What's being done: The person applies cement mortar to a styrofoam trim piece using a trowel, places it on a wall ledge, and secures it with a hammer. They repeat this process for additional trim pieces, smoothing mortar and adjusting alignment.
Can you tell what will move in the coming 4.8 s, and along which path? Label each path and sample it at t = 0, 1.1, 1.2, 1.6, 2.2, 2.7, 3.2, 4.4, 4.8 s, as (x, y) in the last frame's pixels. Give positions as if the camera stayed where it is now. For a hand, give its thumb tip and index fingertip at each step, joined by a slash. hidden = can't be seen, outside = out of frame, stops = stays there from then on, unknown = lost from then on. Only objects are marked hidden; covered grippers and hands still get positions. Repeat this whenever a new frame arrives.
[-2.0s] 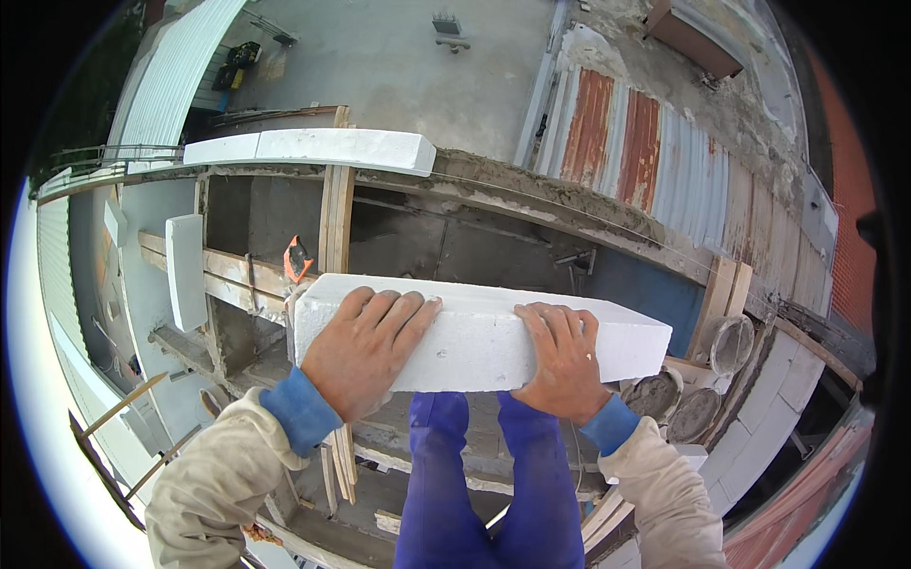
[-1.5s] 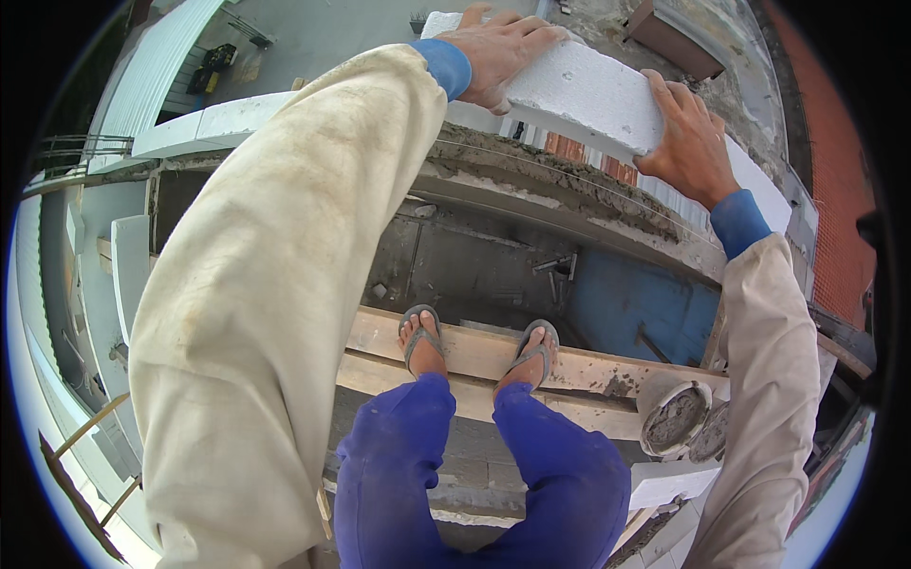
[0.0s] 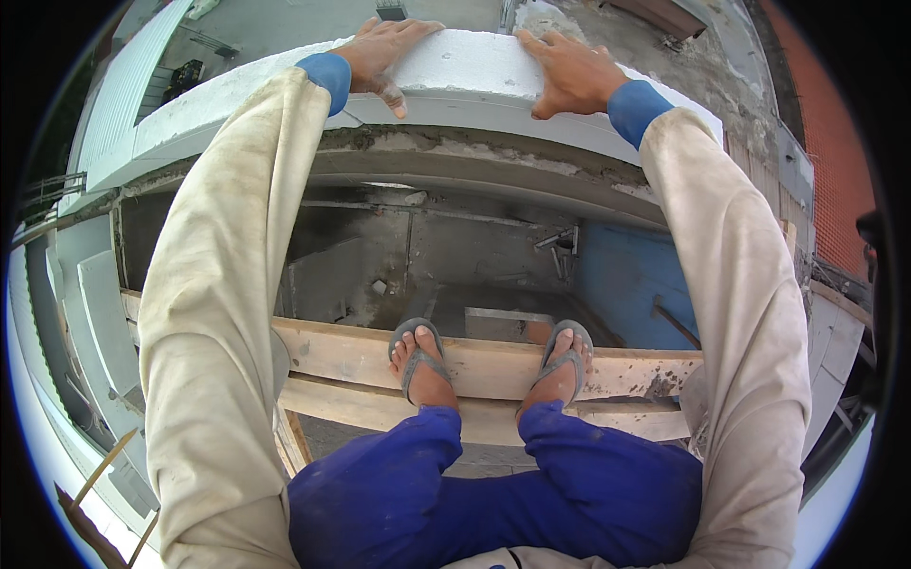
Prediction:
white foam block: (527, 88) (556, 105) (553, 106) (529, 96) (521, 98) (524, 95) (562, 90) (553, 91) (519, 87)
claw hammer with orange and black grip: (160, 329) (160, 329) (160, 329) (160, 329) (160, 329) (160, 329) (160, 329) (160, 261) (379, 193)
left hand: (396, 110)/(441, 28) (365, 122)/(418, 30) (362, 120)/(415, 26) (339, 78)/(352, 37) (320, 85)/(340, 41) (358, 76)/(367, 36) (184, 294)/(172, 296) (156, 290)/(148, 267) (353, 203)/(380, 173)
right hand: (548, 108)/(522, 32) (690, 105)/(695, 119) (689, 106)/(696, 121) (700, 110)/(689, 122) (692, 106)/(686, 124) (682, 101)/(689, 88) (673, 103)/(677, 83) (657, 110)/(659, 84) (615, 86)/(631, 79)

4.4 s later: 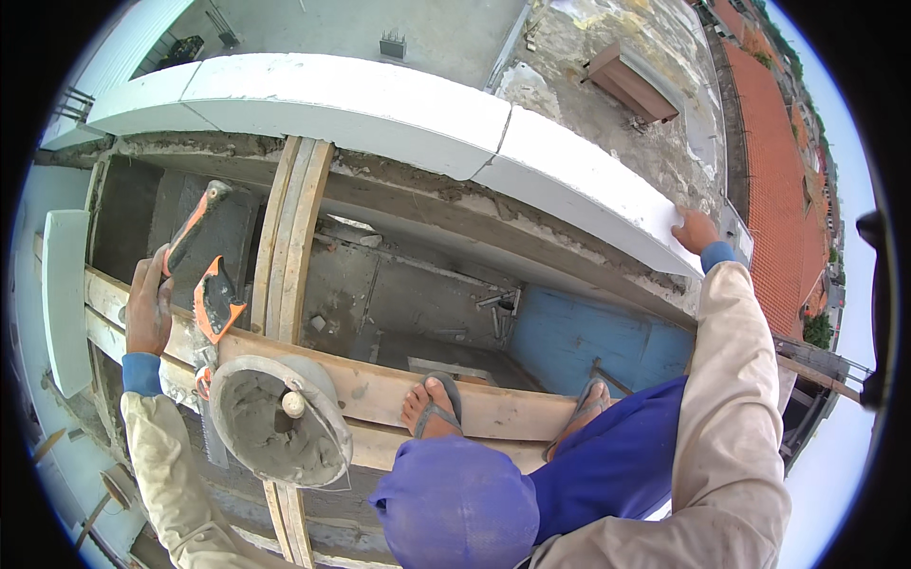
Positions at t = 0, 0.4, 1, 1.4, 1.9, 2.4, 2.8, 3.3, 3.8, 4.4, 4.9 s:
white foam block: (598, 192) (579, 184) (593, 194) stops
claw hammer with orange and black grip: (178, 248) (545, 265) (649, 337) (681, 310) (711, 334) (721, 294) (697, 280) (672, 324) (670, 352) (602, 342) (631, 307)
left hand: (166, 285)/(165, 250) (532, 270)/(548, 250) (648, 191)/(650, 171) (542, 155)/(551, 121) (546, 158)/(562, 128) (542, 157)/(566, 126) (548, 160)/(567, 128) (544, 159)/(548, 122) (557, 135)/(543, 115) (557, 155)/(533, 107) (495, 117)/(495, 94)
right hand: (676, 228)/(679, 207) (660, 210)/(666, 203) (660, 352)/(650, 345) (685, 311)/(674, 314) (713, 343)/(714, 342) (714, 301)/(716, 299) (690, 296)/(689, 299) (668, 340)/(665, 337) (669, 371)/(671, 366) (612, 365)/(613, 352) (635, 330)/(635, 316)

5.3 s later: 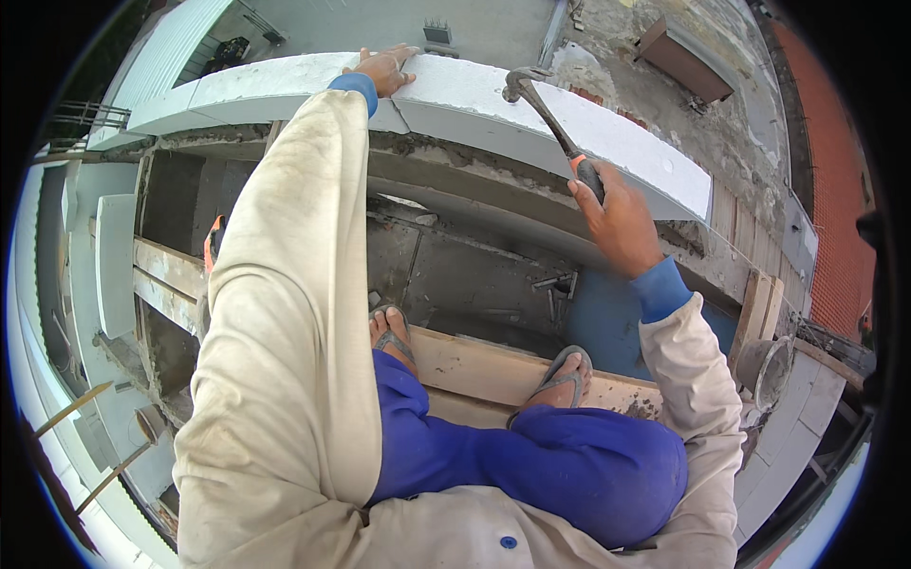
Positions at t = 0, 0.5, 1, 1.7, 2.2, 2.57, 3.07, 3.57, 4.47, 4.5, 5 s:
claw hammer with orange and black grip: (569, 149) (506, 118) (510, 111) (521, 82) (527, 84) (519, 81) (610, 99) (652, 203) (697, 242) (697, 234) (679, 232)
left hand: (407, 75)/(413, 50) (402, 81)/(410, 54) (398, 81)/(406, 53) (386, 102)/(428, 61) (383, 105)/(427, 59) (382, 102)/(427, 61) (458, 97)/(463, 61) (528, 105)/(541, 82) (524, 132)/(586, 109) stops
right hand: (574, 182)/(585, 169) (511, 140)/(524, 128) (522, 138)/(536, 132) (509, 78)/(513, 86) (503, 82)/(507, 88) (504, 80)/(504, 81) (614, 127)/(619, 108) (647, 227)/(662, 210) (696, 252)/(681, 257) (697, 240)/(682, 246) (683, 226)/(669, 232)

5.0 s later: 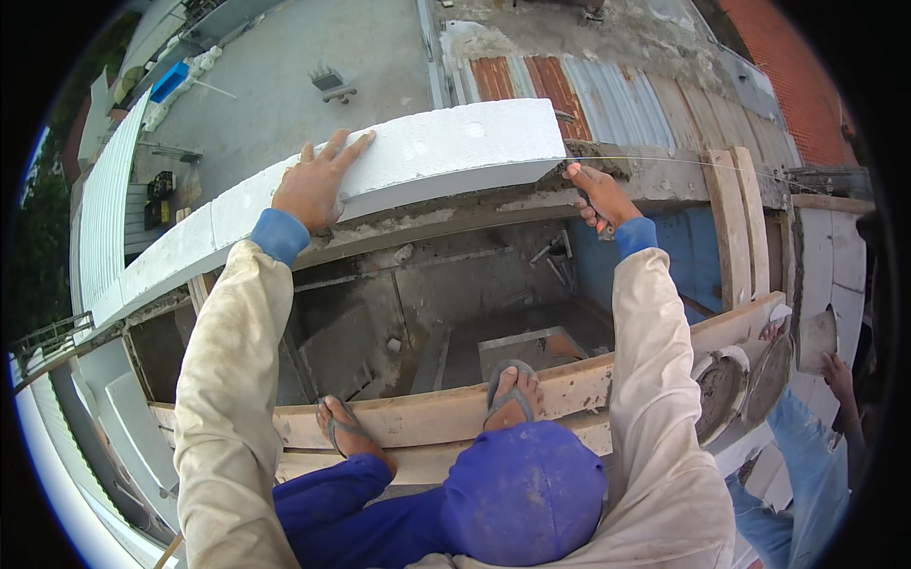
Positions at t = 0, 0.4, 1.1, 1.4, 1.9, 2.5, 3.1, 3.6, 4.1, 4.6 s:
claw hammer with orange and black grip: (574, 174) (571, 173) (577, 176) (578, 167) (573, 170) (610, 188) (466, 189) (452, 176) (360, 168) (305, 197)
left hand: (328, 200)/(370, 135) (293, 203)/(297, 136) (235, 246)/(227, 187) (262, 247)/(257, 169) (321, 205)/(349, 141) (324, 197)/(355, 139) (327, 194)/(362, 137) (331, 198)/(359, 141) (238, 195)/(243, 177) (245, 194)/(250, 175)
right hand: (571, 167)/(566, 179) (566, 165)/(561, 175) (562, 187)/(568, 180) (560, 177)/(569, 173) (573, 195)/(573, 180) (593, 205)/(599, 208) (482, 221)/(492, 184) (455, 218)/(474, 182) (368, 217)/(377, 172) (324, 225)/(320, 191)

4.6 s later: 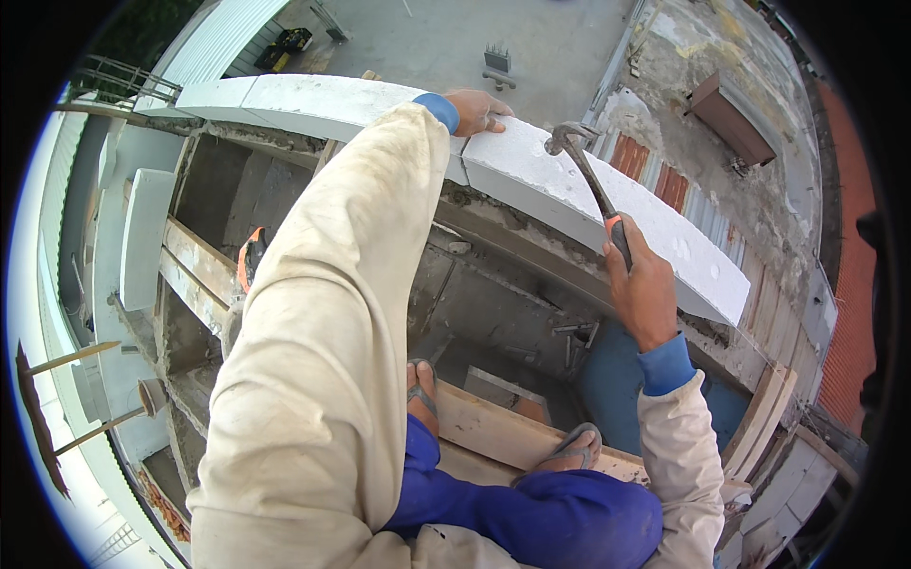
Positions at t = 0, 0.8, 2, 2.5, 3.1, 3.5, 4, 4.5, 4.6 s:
claw hammer with orange and black grip: (608, 211) (700, 328) (708, 281) (572, 191) (537, 198) (652, 241) (682, 399) (720, 394) (739, 376)
left hand: (501, 130)/(510, 116) (570, 154)/(572, 138) (568, 128)/(567, 114) (496, 125)/(496, 106) (494, 124)/(495, 106) (496, 127)/(503, 106) (530, 177)/(556, 151) (629, 213)/(646, 193) (626, 212)/(644, 190)
right hand: (609, 248)/(621, 218) (682, 351)/(702, 334) (696, 320)/(707, 299) (558, 221)/(582, 205) (536, 232)/(553, 216) (646, 287)/(657, 277) (668, 415)/(667, 409) (703, 409)/(715, 400) (723, 396)/(738, 385)

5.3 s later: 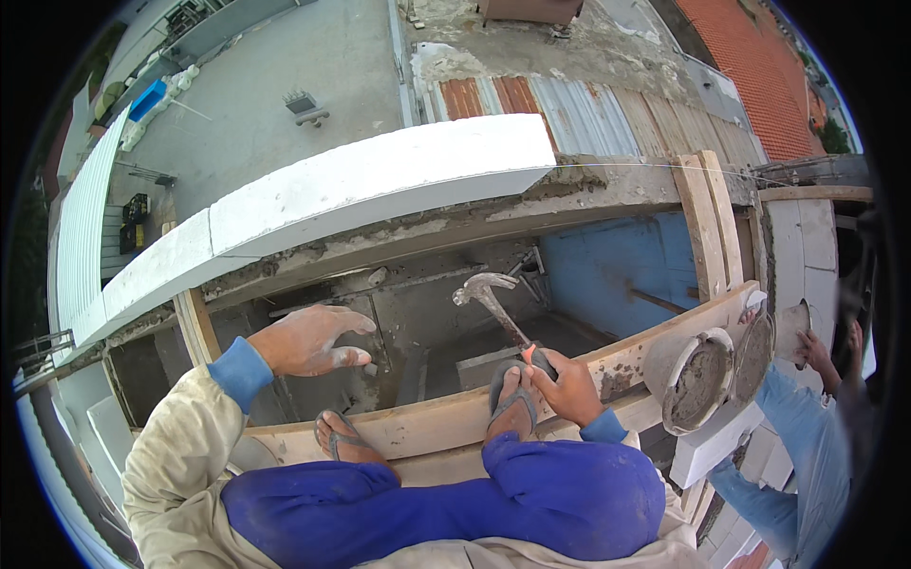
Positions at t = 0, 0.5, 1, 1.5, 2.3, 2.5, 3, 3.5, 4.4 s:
claw hammer with orange and black grip: (522, 341) (299, 415) (325, 487) (317, 477) stops
trowel with wooden handle: (213, 477) (213, 477) (213, 477) (216, 490) (242, 393) (308, 300) (385, 252) (532, 222) (364, 265)
mortar bucket: (216, 488) (216, 488) (216, 488) (223, 499) (246, 485) (249, 485) (244, 483) (230, 475) (219, 486)
left hand: (364, 353)/(363, 324) (279, 385)/(283, 375) (332, 459)/(310, 453) (302, 511)/(307, 494) (262, 518)/(263, 505) (259, 519)/(262, 505) (252, 528)/(261, 520) (310, 448)/(305, 448) (372, 422)/(360, 409)
right hand: (527, 371)/(530, 355) (355, 433)/(335, 409) (465, 347)/(458, 330) (223, 470)/(220, 464) (251, 378)/(280, 360) (323, 303)/(350, 300) (395, 266)/(409, 269) (550, 235)/(557, 239) (376, 258)/(358, 266)

